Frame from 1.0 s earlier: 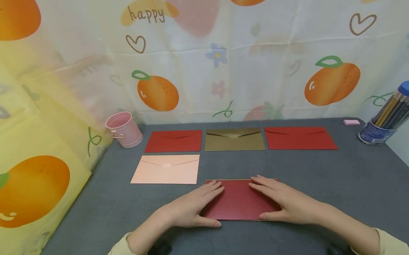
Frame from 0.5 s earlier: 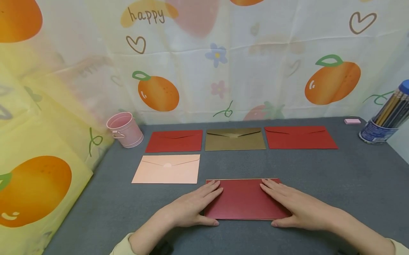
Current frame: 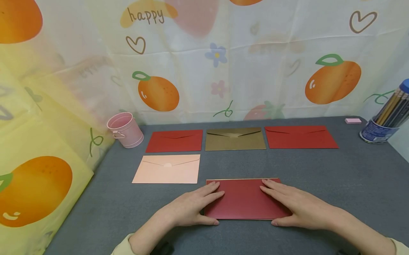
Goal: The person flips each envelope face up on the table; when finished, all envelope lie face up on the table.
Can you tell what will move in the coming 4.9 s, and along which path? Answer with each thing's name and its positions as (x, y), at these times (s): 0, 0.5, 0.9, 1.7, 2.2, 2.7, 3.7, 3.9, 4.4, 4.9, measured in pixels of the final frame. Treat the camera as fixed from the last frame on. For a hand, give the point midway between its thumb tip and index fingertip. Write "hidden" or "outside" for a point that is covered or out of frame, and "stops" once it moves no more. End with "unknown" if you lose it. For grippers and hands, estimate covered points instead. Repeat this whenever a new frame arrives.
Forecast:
dark red envelope: (245, 199) (246, 198) (247, 193) (247, 182) (247, 184) (245, 183) (241, 165) (240, 165) (240, 165) (240, 171)
left hand: (218, 207) (218, 207) (216, 202) (212, 185) (212, 185) (209, 186) (202, 169) (200, 165) (202, 167) (202, 173)
right hand: (261, 203) (261, 203) (263, 198) (267, 183) (269, 182) (270, 183) (267, 166) (266, 163) (265, 163) (266, 168)

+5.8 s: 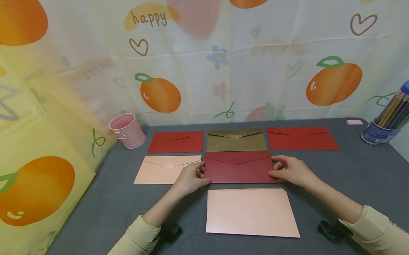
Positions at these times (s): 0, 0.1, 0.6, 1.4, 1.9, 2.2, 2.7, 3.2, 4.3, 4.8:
pale pink envelope: (251, 212) (251, 212) (251, 212) (251, 212) (251, 212) (251, 212) (251, 212) (253, 214) (255, 207) (255, 198)
left hand: (205, 171) (205, 171) (205, 171) (209, 170) (219, 185) (225, 204) (226, 216) (225, 218) (225, 212) (219, 198)
right hand: (265, 165) (265, 165) (265, 166) (269, 162) (271, 170) (266, 190) (265, 212) (267, 215) (269, 208) (272, 198)

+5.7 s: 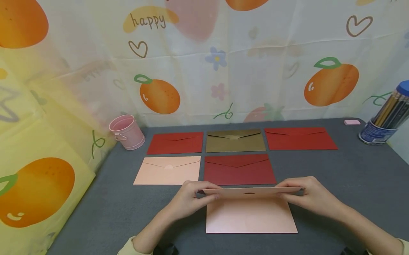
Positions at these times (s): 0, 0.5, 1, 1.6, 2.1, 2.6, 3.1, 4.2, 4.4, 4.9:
pale pink envelope: (252, 193) (251, 192) (254, 179) (288, 161) (311, 162) (314, 165) stops
pale pink envelope: (250, 214) (250, 214) (250, 214) (250, 214) (250, 214) (250, 214) (250, 214) (250, 214) (251, 207) (254, 202)
right hand: (272, 194) (273, 197) (283, 184) (316, 164) (342, 164) (345, 167) (307, 168) (262, 213) (262, 214) (265, 212)

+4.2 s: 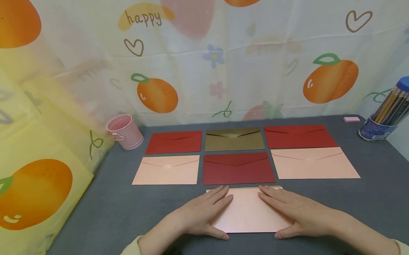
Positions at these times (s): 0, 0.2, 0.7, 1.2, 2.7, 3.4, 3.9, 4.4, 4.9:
pale pink envelope: (248, 210) (248, 210) (250, 206) (248, 198) (240, 196) (204, 196) (166, 202) (153, 207) (154, 210)
left hand: (227, 215) (227, 216) (226, 214) (220, 203) (204, 193) (172, 178) (139, 179) (127, 188) (130, 189)
right hand: (261, 212) (261, 213) (264, 211) (267, 202) (265, 192) (231, 183) (195, 193) (182, 196) (184, 196)

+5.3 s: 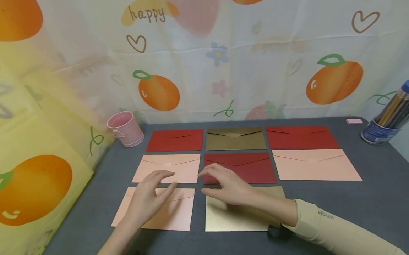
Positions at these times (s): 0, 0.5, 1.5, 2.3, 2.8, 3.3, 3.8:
shiny gold envelope: (244, 212) (244, 212) (249, 208) (253, 200) (250, 196) (249, 202) (245, 206)
left hand: (172, 180) (220, 211) (220, 213) (213, 206) (210, 196) (209, 187) (208, 191)
right hand: (197, 184) (243, 205) (260, 212) (268, 202) (270, 194) (266, 188) (261, 191)

